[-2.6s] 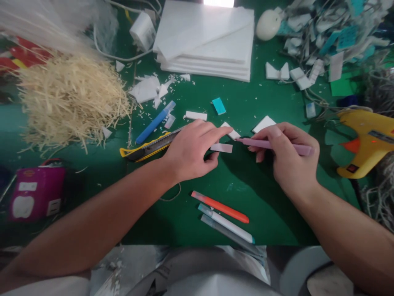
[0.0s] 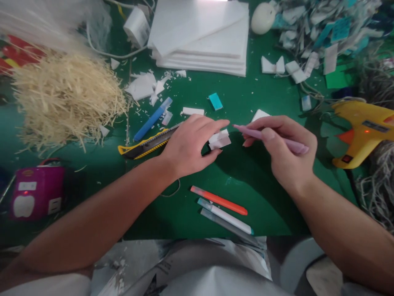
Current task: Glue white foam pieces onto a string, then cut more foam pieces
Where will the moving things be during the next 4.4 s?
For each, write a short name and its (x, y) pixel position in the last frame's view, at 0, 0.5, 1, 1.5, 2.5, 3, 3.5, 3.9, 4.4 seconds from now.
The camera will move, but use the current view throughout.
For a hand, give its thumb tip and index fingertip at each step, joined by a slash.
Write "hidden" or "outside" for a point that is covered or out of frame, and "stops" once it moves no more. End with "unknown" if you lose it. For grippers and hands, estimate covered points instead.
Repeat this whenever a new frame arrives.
pink marker pen: (272, 139) (269, 141) (266, 137) (267, 139) (265, 140) (260, 142) (259, 142) (261, 142) (268, 138)
left hand: (218, 144)/(228, 125) (219, 146)/(229, 126) (218, 145)/(229, 127) (218, 145)/(229, 128) (197, 149)/(216, 125) (200, 147)/(221, 126) (200, 144)/(222, 126) (202, 144)/(219, 126) (220, 148)/(217, 130)
right hand: (255, 128)/(250, 132) (247, 130)/(248, 136) (244, 127)/(246, 137) (244, 129)/(246, 140) (242, 140)/(238, 131) (239, 142)/(233, 133) (237, 144)/(232, 134) (240, 143)/(234, 132) (247, 127)/(238, 126)

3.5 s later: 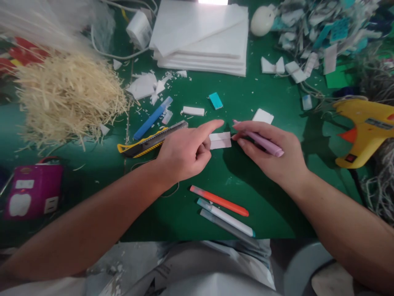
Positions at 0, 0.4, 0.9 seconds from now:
pink marker pen: (260, 140) (261, 139) (269, 134)
left hand: (199, 142)/(222, 124) (202, 142)/(219, 124) (220, 147)/(217, 129)
right hand: (237, 142)/(232, 132) (240, 141)/(234, 130) (247, 123)/(238, 123)

